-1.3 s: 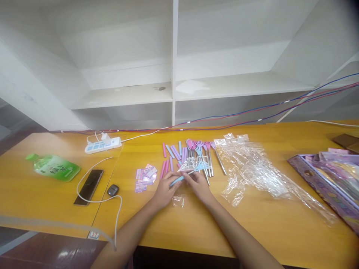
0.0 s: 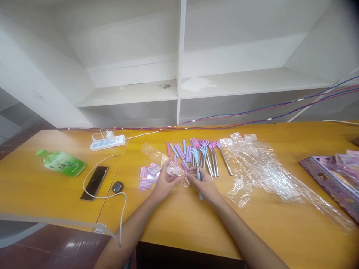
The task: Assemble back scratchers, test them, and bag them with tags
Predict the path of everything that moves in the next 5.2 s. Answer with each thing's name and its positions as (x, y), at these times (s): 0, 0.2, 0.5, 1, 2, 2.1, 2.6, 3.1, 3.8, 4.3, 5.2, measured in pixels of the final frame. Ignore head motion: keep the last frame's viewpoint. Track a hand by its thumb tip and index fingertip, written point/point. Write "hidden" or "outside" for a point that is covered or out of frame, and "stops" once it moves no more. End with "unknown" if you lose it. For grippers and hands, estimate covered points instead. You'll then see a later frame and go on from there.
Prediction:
blue back scratcher with blue handle: (198, 173) (198, 173) (188, 176) (186, 177) (187, 176) (187, 177) (175, 168) (171, 173) (169, 171) (168, 172) (166, 166)
clear plastic sleeve bag: (165, 162) (167, 166) (154, 161) (161, 164) (165, 167) (162, 163) (147, 160) (160, 170) (162, 170) (166, 171) (165, 165)
left hand: (182, 178)/(172, 158) (182, 177)/(176, 161) (171, 168)/(159, 154) (165, 164)/(165, 156) (175, 171)/(174, 159) (179, 175)/(175, 160) (164, 164)/(153, 152) (180, 176)/(179, 167) (182, 178)/(182, 170) (188, 184)/(187, 174) (175, 170)/(178, 165)
right hand: (186, 174)/(189, 172) (192, 170)/(188, 171) (187, 177)/(187, 186) (186, 178)/(188, 187) (187, 177)/(185, 184) (186, 178)/(184, 185) (190, 176)/(190, 174) (185, 180)/(184, 179) (188, 177)/(187, 178) (186, 181)/(182, 180) (188, 181)/(184, 182)

